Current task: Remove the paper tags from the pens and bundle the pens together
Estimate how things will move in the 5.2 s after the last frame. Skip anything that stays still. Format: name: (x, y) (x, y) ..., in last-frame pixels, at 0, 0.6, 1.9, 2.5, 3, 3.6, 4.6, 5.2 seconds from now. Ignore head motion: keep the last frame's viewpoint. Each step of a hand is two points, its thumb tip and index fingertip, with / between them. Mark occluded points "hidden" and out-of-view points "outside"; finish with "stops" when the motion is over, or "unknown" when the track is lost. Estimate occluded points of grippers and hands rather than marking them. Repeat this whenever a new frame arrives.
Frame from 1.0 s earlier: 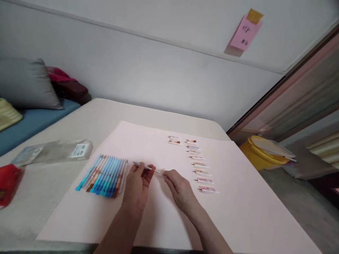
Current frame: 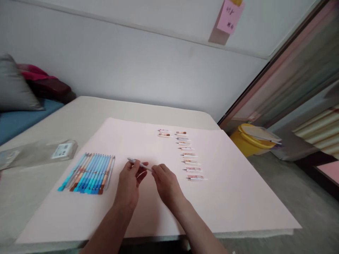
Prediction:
left hand: (139, 160)/(140, 162) (144, 161)/(146, 162) (142, 162)/(140, 158) (142, 162)/(137, 154) stops

